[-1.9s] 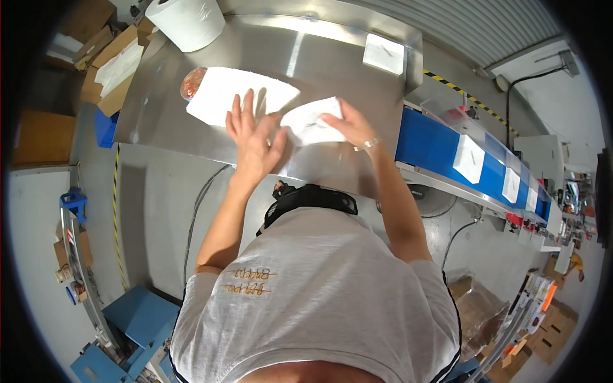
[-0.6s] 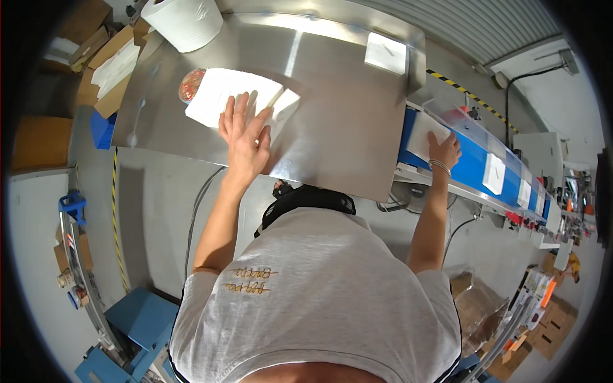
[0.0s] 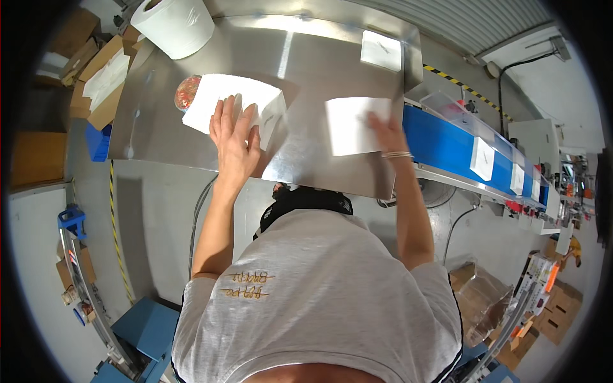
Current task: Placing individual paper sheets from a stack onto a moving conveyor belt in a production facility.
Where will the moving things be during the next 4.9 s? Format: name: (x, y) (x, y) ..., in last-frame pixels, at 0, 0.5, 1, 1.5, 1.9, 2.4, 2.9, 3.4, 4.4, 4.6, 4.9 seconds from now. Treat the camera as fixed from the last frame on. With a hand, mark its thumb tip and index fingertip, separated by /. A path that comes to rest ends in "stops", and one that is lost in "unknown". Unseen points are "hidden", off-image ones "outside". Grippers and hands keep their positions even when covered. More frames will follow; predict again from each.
stack of white paper napkins: (235, 105) (224, 105) (226, 106) (222, 103) (228, 106) (224, 99) (228, 103) (218, 97) (217, 95) (216, 97) (222, 95)
white paper napkin bundle: (358, 125) (502, 170) (502, 170) (502, 170) (502, 170) (502, 170) (502, 170) hidden hidden hidden hidden
white paper napkin bundle: hidden (238, 104) (370, 117) (496, 169) (496, 169) (496, 169) (496, 169) (496, 169) hidden hidden hidden
white paper napkin bundle: hidden hidden hidden (234, 117) (352, 118) (531, 188) (531, 188) (531, 188) (531, 188) (531, 188) hidden
white paper napkin bundle: hidden hidden hidden hidden hidden (226, 112) (358, 118) (506, 175) stops
white paper napkin bundle: hidden hidden hidden hidden hidden hidden hidden (215, 108) (417, 145) stops
white paper napkin bundle: hidden hidden hidden hidden hidden hidden hidden hidden (190, 114) (193, 124) (297, 108)
left hand: (251, 133)/(252, 109) (253, 135)/(264, 116) (242, 132)/(244, 108) (247, 134)/(255, 117) (236, 125)/(234, 105) (236, 130)/(243, 113) (225, 124)/(226, 104) (227, 127)/(234, 111) (220, 123)/(227, 108) (231, 125)/(216, 99) (215, 113)/(198, 91)
right hand: (371, 117)/(366, 113) (348, 119)/(356, 94) (389, 113)/(389, 112) (294, 118)/(294, 94) (381, 110)/(378, 108) (319, 112)/(323, 88) (386, 109)/(387, 110) (307, 108)/(308, 88) (325, 106)/(330, 83) (258, 108)/(256, 87) (314, 103)/(317, 98)

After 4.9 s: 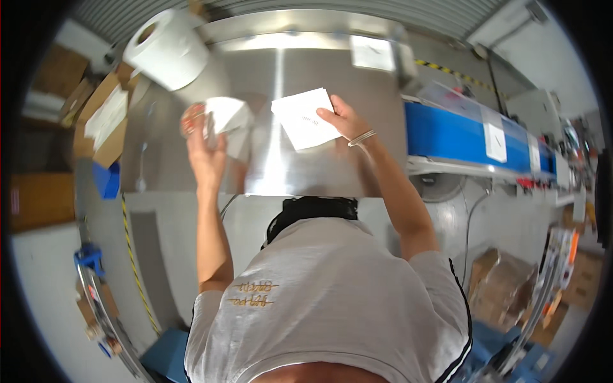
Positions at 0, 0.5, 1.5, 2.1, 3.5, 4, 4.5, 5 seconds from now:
stack of white paper napkins: (228, 117) (477, 145) (460, 144) (472, 153) (563, 181) (500, 149) (542, 158) (542, 158)
white paper napkin bundle: (306, 119) (461, 133) (536, 156) (536, 156) hidden hidden hidden hidden
white paper napkin bundle: hidden hidden (426, 141) (489, 144) (489, 144) hidden hidden hidden
left hand: (223, 135)/(204, 115) (345, 157)/(346, 133) (346, 157)/(346, 135) (348, 159)/(353, 144) (427, 146)/(433, 143) (415, 141)/(415, 131) (388, 136)/(389, 134) (384, 138)/(388, 136)
right hand: (318, 114)/(321, 109) (461, 128)/(465, 129) (420, 130)/(415, 126) (411, 138)/(412, 118) (450, 128)/(430, 131) (466, 139)/(464, 135) (482, 187)/(480, 189) (365, 247)/(362, 247)

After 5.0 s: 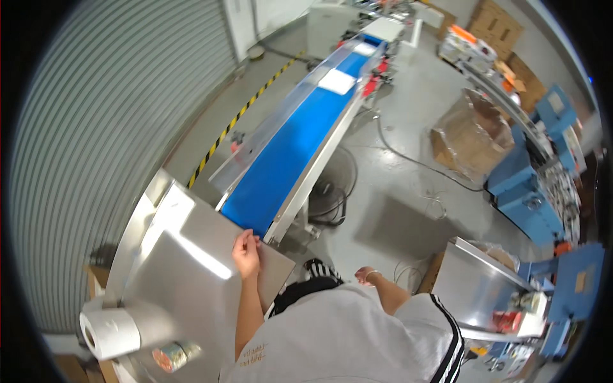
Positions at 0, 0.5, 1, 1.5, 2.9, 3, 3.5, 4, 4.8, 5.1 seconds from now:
left hand: (250, 237)/(251, 232) (255, 224)/(257, 220) (260, 228)/(261, 222) (442, 303)/(449, 296) (461, 307)/(453, 305) (461, 307)/(453, 305) (459, 306)/(452, 304) (461, 299)/(450, 295) (483, 304)/(478, 302) (483, 299)/(478, 300)
right hand: (358, 276)/(358, 278) (344, 304)/(346, 303) (353, 322)/(352, 319) (380, 365)/(378, 366) (385, 375)/(382, 374) (383, 376)/(381, 374) (376, 371)/(373, 369) (374, 366)/(372, 366) (391, 377)/(388, 377) (420, 368)/(418, 367)

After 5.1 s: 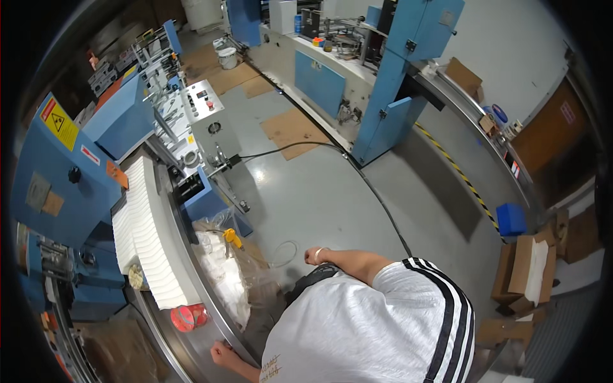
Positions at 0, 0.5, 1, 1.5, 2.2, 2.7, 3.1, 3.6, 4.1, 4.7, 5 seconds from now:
left hand: (214, 341)/(222, 347) (218, 341)/(226, 344) (229, 339)/(236, 342) (226, 340)/(234, 344) (218, 350)/(227, 352) (215, 348)/(224, 351) (216, 345)/(223, 349) (218, 341)/(226, 347) (219, 339)/(227, 350) stops
right hand: (308, 263)/(308, 262) (331, 263)/(333, 262) (312, 269)/(313, 266) (303, 263)/(303, 261) (310, 255)/(311, 252) (311, 259)/(311, 255) (321, 260)/(318, 257) (319, 258)/(318, 257) (321, 260)/(320, 258) (325, 264)/(323, 263) (328, 262)/(324, 262)

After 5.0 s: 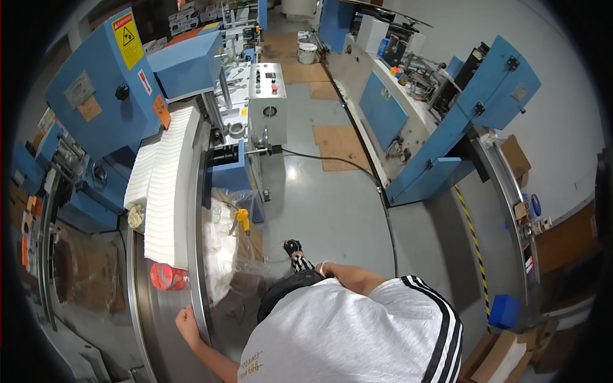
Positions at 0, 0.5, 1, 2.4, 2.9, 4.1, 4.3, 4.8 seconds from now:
left hand: (187, 306)/(188, 320) (186, 306)/(188, 319) (151, 312)/(153, 308) outside outside outside outside (259, 366)/(258, 368)
right hand: (322, 281)/(318, 279) (320, 282)/(318, 280) (316, 276)/(315, 275) (314, 277)/(317, 273) (312, 276)/(315, 274) (294, 262)/(296, 260) (281, 255)/(282, 255) (285, 246)/(287, 246)

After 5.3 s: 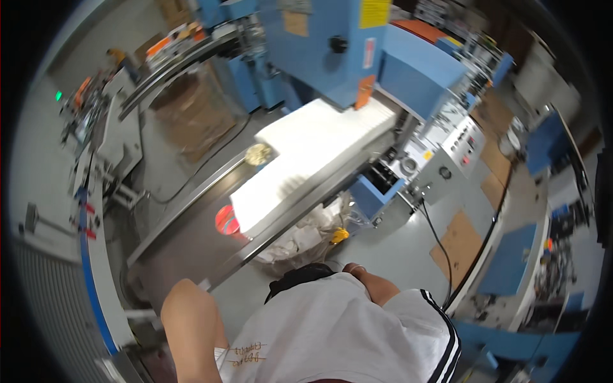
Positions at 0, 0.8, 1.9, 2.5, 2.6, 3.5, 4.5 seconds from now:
left hand: outside outside outside outside (126, 381)/outside (124, 375)/(135, 378) outside
right hand: (343, 279)/(344, 278) (319, 278)/(321, 276) (284, 286)/(285, 281) (328, 289)/(327, 285) (330, 289)/(329, 285) (327, 284)/(327, 281) (314, 284)/(314, 282)

